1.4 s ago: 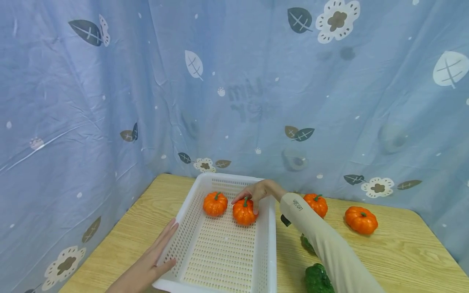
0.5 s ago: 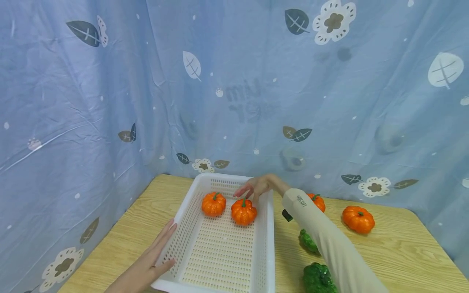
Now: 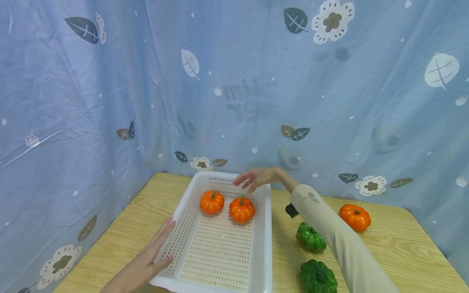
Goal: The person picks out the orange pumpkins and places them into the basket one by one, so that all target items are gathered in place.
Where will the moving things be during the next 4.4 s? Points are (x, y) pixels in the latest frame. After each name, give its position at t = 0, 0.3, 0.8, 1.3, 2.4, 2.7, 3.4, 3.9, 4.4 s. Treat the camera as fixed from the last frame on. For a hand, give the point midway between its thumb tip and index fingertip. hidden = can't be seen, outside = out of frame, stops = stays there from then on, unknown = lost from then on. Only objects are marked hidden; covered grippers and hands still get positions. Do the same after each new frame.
right hand: (242, 190) (244, 183) (255, 175) (280, 183) (330, 213) (343, 218) (372, 218) (377, 208) (364, 201)

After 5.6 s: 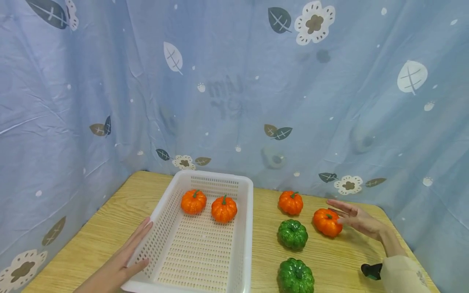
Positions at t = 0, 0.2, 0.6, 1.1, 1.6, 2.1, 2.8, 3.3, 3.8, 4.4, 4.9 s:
orange pumpkin: (328, 222) (328, 222) (326, 223) (325, 223) (328, 218) (331, 217) (305, 226) (289, 225) (272, 226) (251, 215) (241, 199)
right hand: (336, 212) (334, 215) (328, 216) (324, 218) (324, 211) (324, 208) (300, 214) (283, 211) (269, 209) (248, 201) (236, 188)

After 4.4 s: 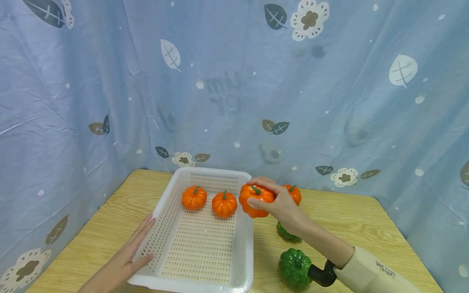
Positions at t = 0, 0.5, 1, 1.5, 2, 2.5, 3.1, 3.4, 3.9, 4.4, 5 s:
orange pumpkin: (256, 200) (246, 189) (226, 178) (202, 180) (189, 183) (180, 181) (176, 188) (174, 199) (173, 213) (175, 220) (178, 232)
right hand: (248, 193) (237, 182) (218, 171) (193, 173) (180, 174) (172, 174) (167, 184) (166, 198) (164, 215) (167, 223) (171, 236)

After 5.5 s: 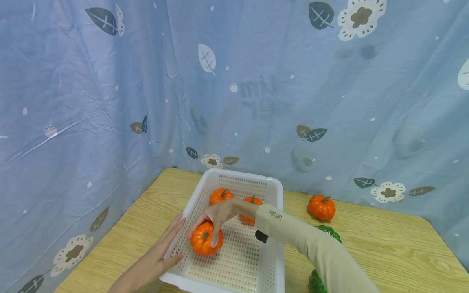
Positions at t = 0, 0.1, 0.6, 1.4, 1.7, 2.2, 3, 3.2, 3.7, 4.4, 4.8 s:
right hand: (200, 243) (201, 244) (204, 246) (208, 245) (208, 244) (210, 239) (210, 228) (210, 220) (232, 193) (292, 186) (322, 197)

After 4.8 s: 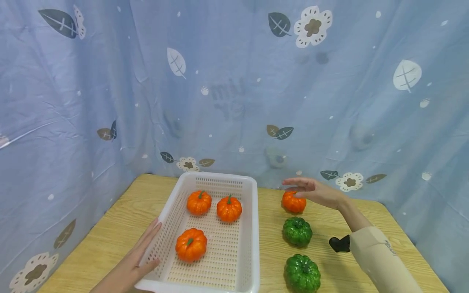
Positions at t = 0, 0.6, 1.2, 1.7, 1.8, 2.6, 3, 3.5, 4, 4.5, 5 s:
orange pumpkin: (294, 202) (294, 202) (294, 202) (294, 201) (294, 201) (296, 200) (298, 200) (298, 200) (292, 206) (287, 217) (286, 229)
right hand: (292, 190) (306, 193) (302, 194) (298, 198) (297, 198) (295, 199) (295, 200) (294, 199) (286, 203) (280, 213) (279, 224)

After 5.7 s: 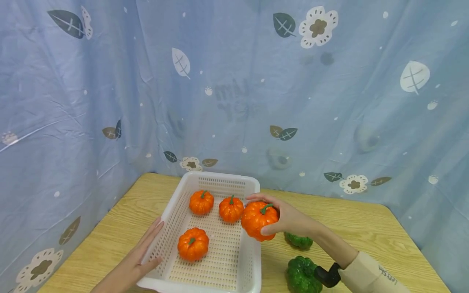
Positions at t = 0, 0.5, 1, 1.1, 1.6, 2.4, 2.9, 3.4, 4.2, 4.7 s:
orange pumpkin: (260, 220) (243, 224) (229, 232) (227, 234) (221, 238) (218, 248) (221, 247) (222, 250) stops
right hand: (254, 216) (237, 223) (224, 233) (222, 235) (216, 241) (215, 251) (219, 252) (221, 254) (223, 253) (223, 251)

